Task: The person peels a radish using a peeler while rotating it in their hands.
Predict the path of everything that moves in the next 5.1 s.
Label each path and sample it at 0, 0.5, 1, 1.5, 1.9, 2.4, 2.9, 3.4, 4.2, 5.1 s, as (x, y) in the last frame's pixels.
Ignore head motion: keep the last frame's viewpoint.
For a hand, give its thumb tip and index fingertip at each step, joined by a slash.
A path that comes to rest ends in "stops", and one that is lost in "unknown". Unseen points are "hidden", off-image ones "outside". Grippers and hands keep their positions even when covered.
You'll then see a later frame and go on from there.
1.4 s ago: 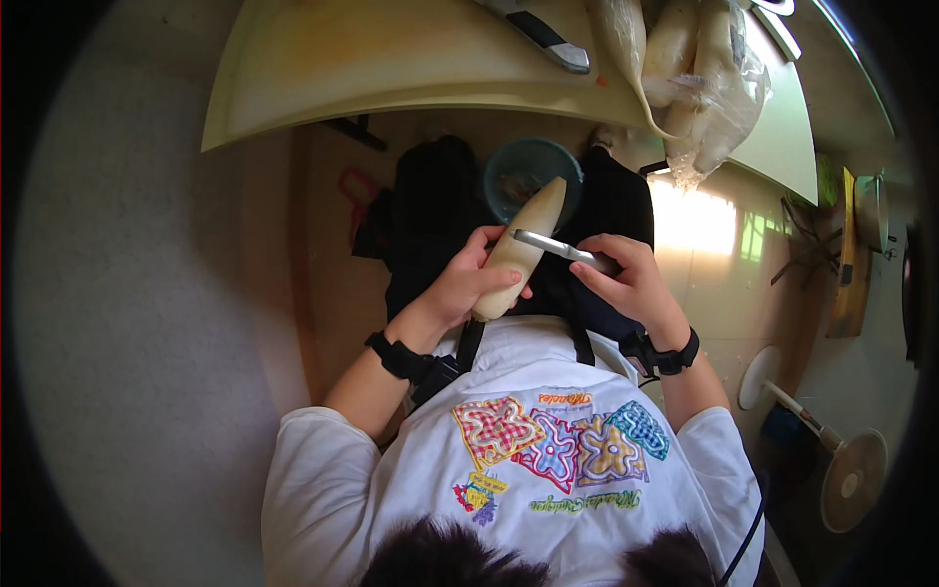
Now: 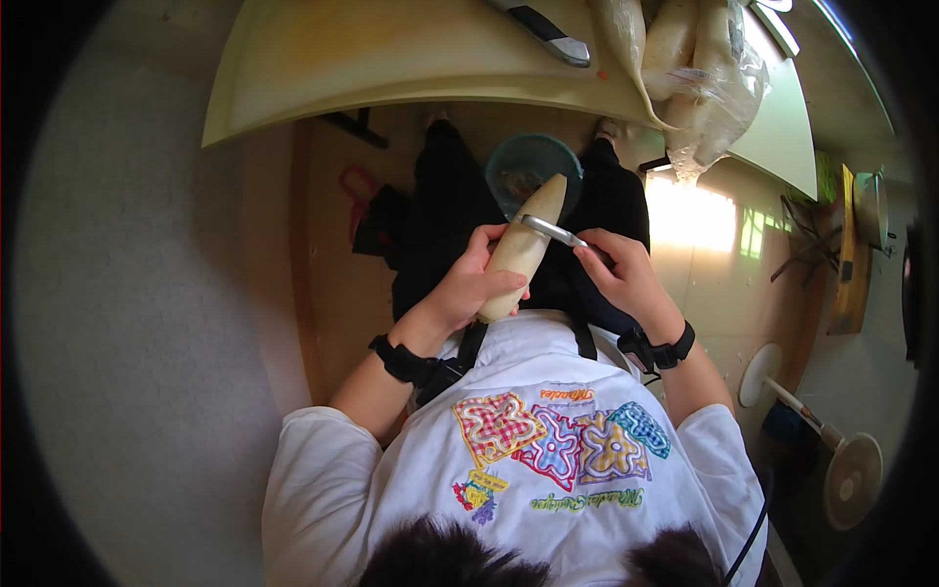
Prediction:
metal vegetable peeler: (568, 239) (569, 241) (568, 240) (570, 229) (571, 229) (580, 217) (602, 201) (607, 194) (577, 211) (542, 268)
right hand: (578, 252)/(580, 242) (578, 252)/(579, 246) (576, 252)/(579, 243) (581, 241)/(585, 234) (582, 242)/(585, 236) (590, 230)/(594, 224) (612, 213)/(617, 210) (618, 205)/(610, 226) (591, 224)/(585, 247) (557, 282)/(559, 278)

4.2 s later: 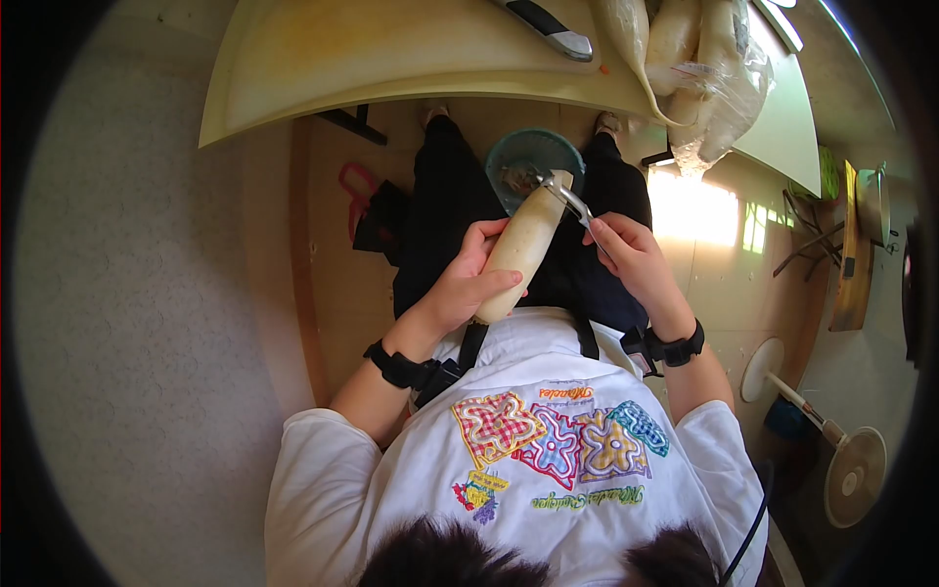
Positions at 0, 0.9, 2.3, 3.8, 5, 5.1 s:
white radish: (522, 247) (521, 245) (517, 240) (522, 243) (518, 220) (520, 209)
metal vegetable peeler: (578, 208) (543, 267) (546, 256) (554, 250) (563, 210) (564, 200)
left hand: (519, 274)/(512, 223) (523, 273)/(510, 223) (520, 272)/(501, 221) (521, 276)/(506, 220) (517, 251)/(505, 196) (519, 242)/(507, 188)
right hand: (593, 221)/(587, 244) (558, 280)/(560, 276) (558, 269)/(563, 262) (567, 263)/(573, 255) (573, 224)/(578, 217) (574, 214)/(580, 208)

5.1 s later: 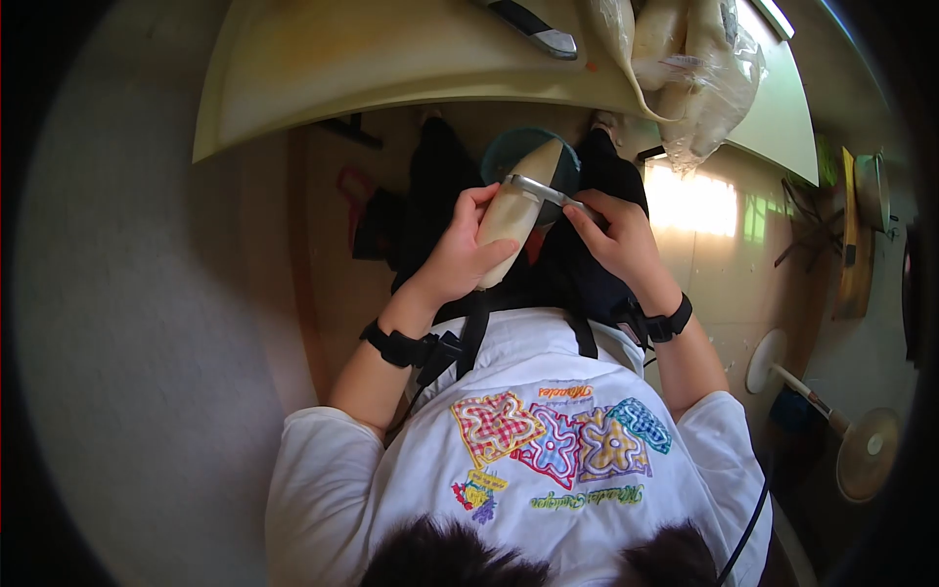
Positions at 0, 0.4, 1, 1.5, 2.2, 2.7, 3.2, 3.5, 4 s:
white radish: (514, 210) (515, 219) (514, 224) (515, 238) (517, 242) (522, 238) stops
metal vegetable peeler: (558, 198) (557, 205) (556, 209) (573, 205) (576, 207) (590, 202) (591, 198) (598, 193) (563, 221)
left hand: (514, 243)/(500, 189) (517, 245)/(504, 196) (516, 249)/(503, 204) (516, 258)/(508, 216) (518, 262)/(508, 219) (523, 266)/(512, 217) (517, 260)/(504, 211) stops
right hand: (568, 213)/(574, 206) (569, 218)/(572, 213) (567, 221)/(571, 217) (581, 214)/(585, 215) (583, 217)/(588, 217) (598, 211)/(604, 218) (600, 210)/(608, 217) (602, 205)/(610, 213) (576, 234)/(582, 233)

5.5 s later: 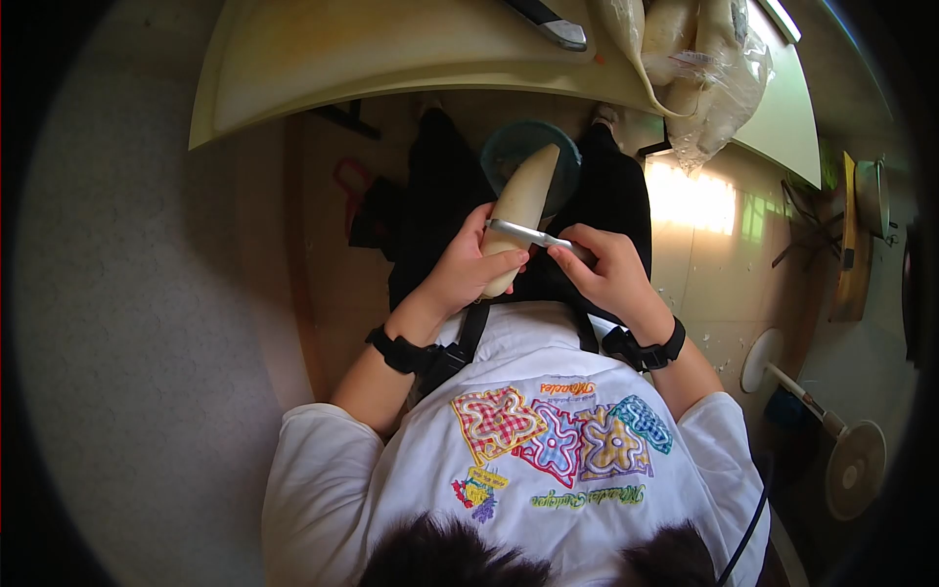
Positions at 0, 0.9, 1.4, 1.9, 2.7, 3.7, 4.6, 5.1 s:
metal vegetable peeler: (540, 239) (546, 234) (547, 235) (558, 221) (568, 212) (573, 203) (597, 182) (577, 189)
left hand: (524, 254)/(515, 210) (528, 256)/(516, 211) (528, 257)/(517, 212) (527, 264)/(516, 218) (529, 270)/(519, 222) (531, 272)/(518, 220) (531, 269)/(515, 211) (528, 263)/(515, 213)
right hand: (554, 253)/(561, 245) (559, 247)/(567, 241) (558, 247)/(568, 242) (569, 236)/(579, 237) (577, 226)/(587, 227) (583, 217)/(592, 220) (605, 197)/(608, 219) (592, 214)/(585, 221)

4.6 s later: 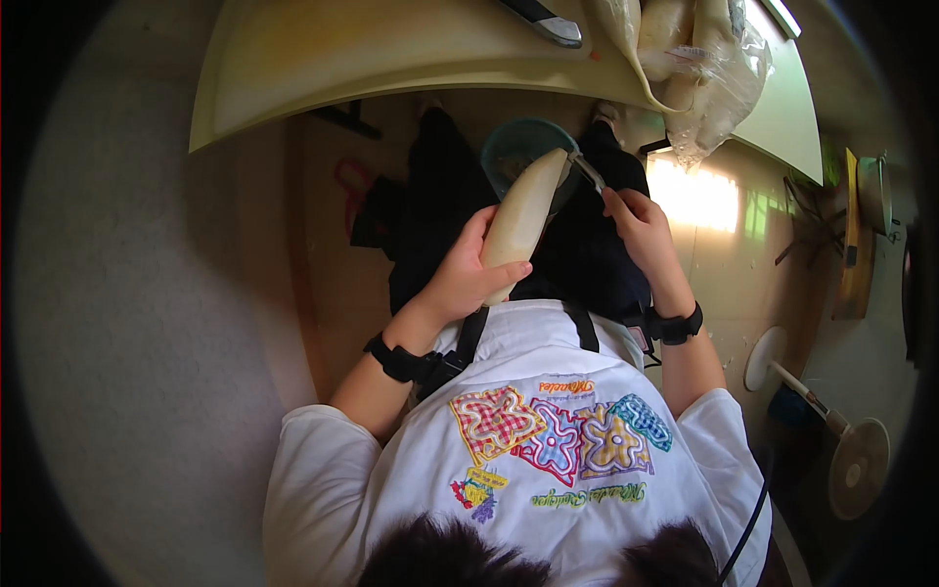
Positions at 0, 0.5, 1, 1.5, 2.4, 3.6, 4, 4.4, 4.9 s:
metal vegetable peeler: (596, 179) (576, 186) (541, 233) (540, 236) (558, 213) (560, 216) (575, 196) (585, 188) (586, 188)
right hand: (604, 194)/(607, 216) (591, 211)/(584, 218) (556, 248)/(556, 243) (556, 249)/(557, 246) (572, 227)/(578, 228) (572, 229)/(579, 235) (588, 210)/(593, 218) (596, 201)/(601, 211) (598, 200)/(604, 210)

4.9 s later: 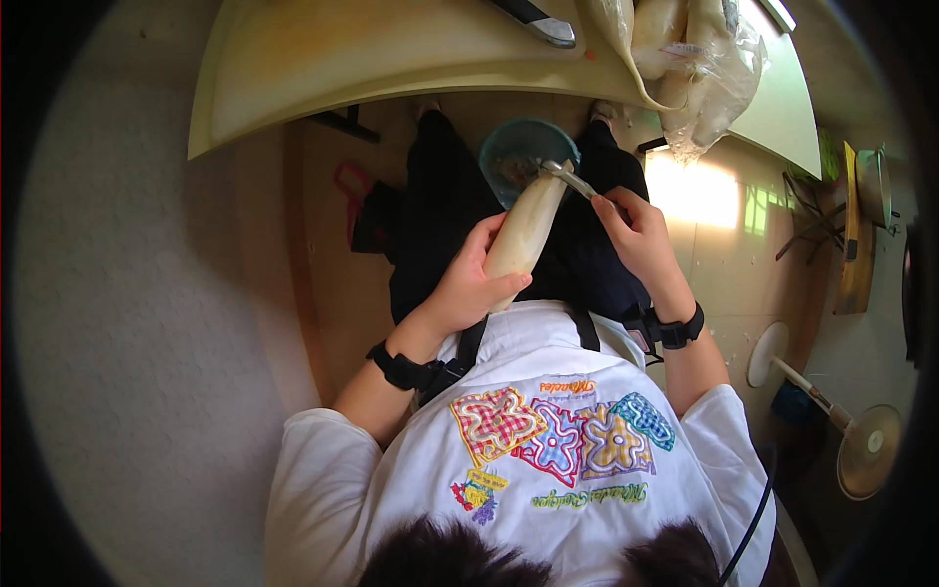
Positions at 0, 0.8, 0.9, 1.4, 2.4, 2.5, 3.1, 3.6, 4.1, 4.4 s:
white radish: (525, 233) (501, 213) (496, 210) (497, 207) (527, 216) (527, 223) (517, 252) (480, 233) (494, 201) (512, 205)
metal vegetable peeler: (584, 188) (582, 197) (576, 204) (565, 243) (599, 207) (612, 181) (602, 162) (616, 160) (590, 168) (570, 205)
left hand: (528, 277)/(515, 215) (504, 255)/(499, 206) (498, 250)/(496, 203) (469, 235)/(516, 207) (517, 248)/(517, 198) (515, 253)/(518, 203) (504, 278)/(517, 230) (469, 260)/(474, 215) (488, 229)/(489, 185) (508, 229)/(507, 183)
right hand: (595, 199)/(602, 210) (595, 209)/(603, 216) (589, 218)/(598, 223) (584, 252)/(597, 244) (595, 241)/(613, 237) (594, 222)/(612, 218) (582, 203)/(593, 196) (610, 185)/(626, 183) (594, 186)/(612, 178) (576, 230)/(590, 221)

